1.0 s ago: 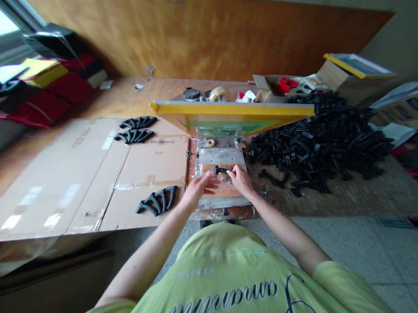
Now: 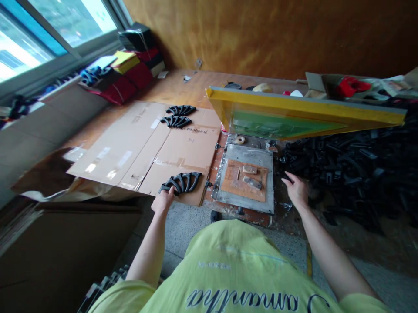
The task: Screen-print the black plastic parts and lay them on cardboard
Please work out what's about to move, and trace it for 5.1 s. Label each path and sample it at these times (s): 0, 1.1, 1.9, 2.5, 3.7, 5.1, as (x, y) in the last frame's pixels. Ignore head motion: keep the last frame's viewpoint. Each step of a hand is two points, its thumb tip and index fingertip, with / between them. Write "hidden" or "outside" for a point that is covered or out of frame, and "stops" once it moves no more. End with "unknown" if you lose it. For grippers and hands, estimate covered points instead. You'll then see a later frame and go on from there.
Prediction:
screen-printing frame with yellow edge: (287, 116) (287, 116) (287, 116) (255, 171) (248, 174) (279, 111)
ink-covered squeegee: hidden hidden hidden (255, 139) (246, 164) hidden
row of nested black plastic parts: (185, 182) (168, 146) (169, 135) stops
black plastic part: hidden (152, 147) (156, 134) stops
black plastic part: (289, 180) (240, 171) (237, 173) hidden hidden hidden
right hand: (284, 178)/(284, 173) (248, 176)/(242, 173) (235, 181)/(233, 168) (282, 160)/(278, 160) (246, 171)/(242, 164) (313, 199)/(307, 196)

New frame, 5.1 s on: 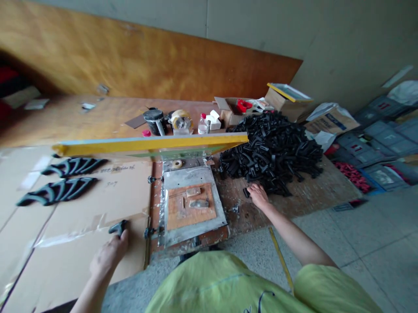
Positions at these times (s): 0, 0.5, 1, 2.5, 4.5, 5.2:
screen-printing frame with yellow edge: (167, 148) (167, 148) (177, 203) (183, 179) (187, 201) (186, 201)
ink-covered squeegee: hidden hidden (188, 170) (188, 170) (188, 170) (192, 204)
black plastic part: (248, 192) (190, 201) hidden (102, 243) stops
right hand: (250, 193)/(246, 193) (194, 201)/(188, 200) (214, 180)/(209, 179) (216, 167)/(216, 171) (221, 178)/(218, 181) (197, 205)/(194, 209)

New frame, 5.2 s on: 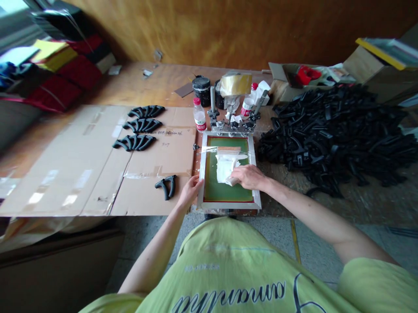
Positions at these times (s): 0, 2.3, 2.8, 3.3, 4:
screen-printing frame with yellow edge: (229, 172) (239, 115) (239, 115) (244, 113) (230, 172)
ink-covered squeegee: (231, 177) hidden hidden hidden (231, 150)
black plastic part: hidden (291, 153) (255, 166) (227, 171) hidden
right hand: (237, 178)/(233, 181) (289, 157)/(288, 154) (255, 169)/(254, 160) (231, 172)/(225, 170) (257, 150)/(255, 143)

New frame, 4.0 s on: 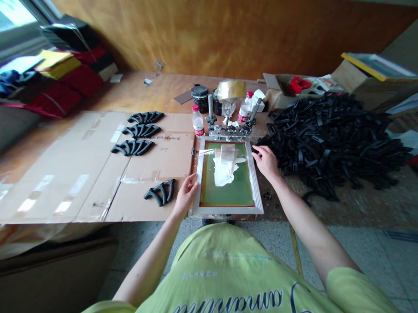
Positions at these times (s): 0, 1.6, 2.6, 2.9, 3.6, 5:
screen-printing frame with yellow edge: (227, 176) (237, 131) (250, 119) (250, 119) (228, 177) (232, 165)
black plastic part: hidden (229, 176) (146, 202) stops
black plastic part: hidden hidden (269, 171) (245, 167) hidden hidden
left hand: (199, 182)/(197, 175) (179, 127)/(193, 130) (155, 199)/(154, 207) (163, 178)/(162, 184) (196, 177)/(197, 173) (184, 152)/(195, 154)
right hand: (253, 154)/(252, 147) (244, 162)/(248, 163) (270, 175)/(267, 171) (251, 167)/(248, 161) (255, 156)/(253, 150) (258, 129)/(259, 124)

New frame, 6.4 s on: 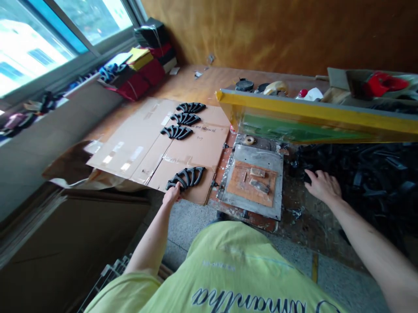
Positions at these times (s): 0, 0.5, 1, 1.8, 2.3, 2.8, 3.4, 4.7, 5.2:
screen-printing frame with yellow edge: (306, 120) (306, 120) (306, 120) (306, 120) (270, 172) (255, 177) (254, 177) (286, 117) (286, 117)
ink-covered squeegee: (268, 138) (268, 138) (268, 138) (268, 138) (268, 138) (256, 164) (252, 183) hidden hidden
black plastic part: (199, 175) (200, 174) (193, 166) (186, 155) (182, 149) stops
black plastic part: (193, 177) (193, 173) (187, 164) (175, 147) stops
black plastic part: (186, 177) (187, 174) (178, 161) (169, 147) stops
black plastic part: (180, 180) (180, 177) (171, 162) (164, 147) stops
black plastic part: (172, 184) (172, 183) (165, 165) (157, 148) stops
black plastic part: (306, 177) (262, 180) (246, 174) (247, 176) hidden hidden hidden (213, 170) (200, 179)
black plastic part: hidden hidden hidden hidden hidden hidden hidden (293, 177) (260, 178)
left hand: (180, 182)/(182, 192) (201, 180)/(192, 178) (190, 172)/(184, 167) (193, 136)/(191, 131) (222, 148)/(229, 154) (226, 178)/(225, 170) (227, 177)/(225, 171) (221, 172)/(221, 180) (215, 152)/(214, 155)
right hand: (307, 181)/(307, 171) (271, 184)/(264, 179) (256, 179)/(248, 176) (240, 190)/(239, 175) (297, 167)/(293, 165) (256, 172)/(254, 172) (253, 185)/(249, 184) (285, 181)/(284, 180) (269, 180)/(263, 175)

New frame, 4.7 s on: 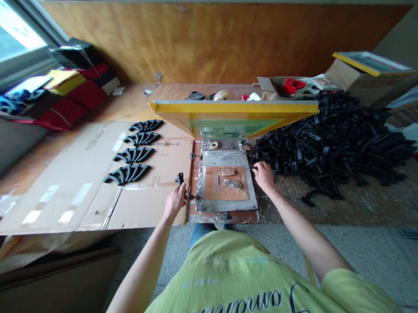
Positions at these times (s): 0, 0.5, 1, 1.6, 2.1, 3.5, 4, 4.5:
screen-printing frame with yellow edge: (230, 119) (230, 119) (225, 177) (223, 178) (223, 179) (232, 117) stops
ink-covered squeegee: hidden hidden (222, 148) (222, 184) (223, 177) hidden hidden hidden
black plastic part: (181, 183) (169, 197) stops
black plastic part: (256, 167) (230, 177) hidden hidden hidden (159, 199) (164, 197) (164, 201)
black plastic part: hidden hidden hidden hidden hidden (275, 163) (241, 174) (221, 179)
left hand: (191, 182)/(195, 191) (180, 164)/(180, 168) (184, 174)/(193, 173) (199, 190)/(197, 183) (198, 189)/(196, 182) (165, 195)/(167, 204) (172, 199)/(171, 202) (169, 158)/(174, 160)
right hand: (252, 173)/(250, 172) (239, 176)/(232, 173) unknown

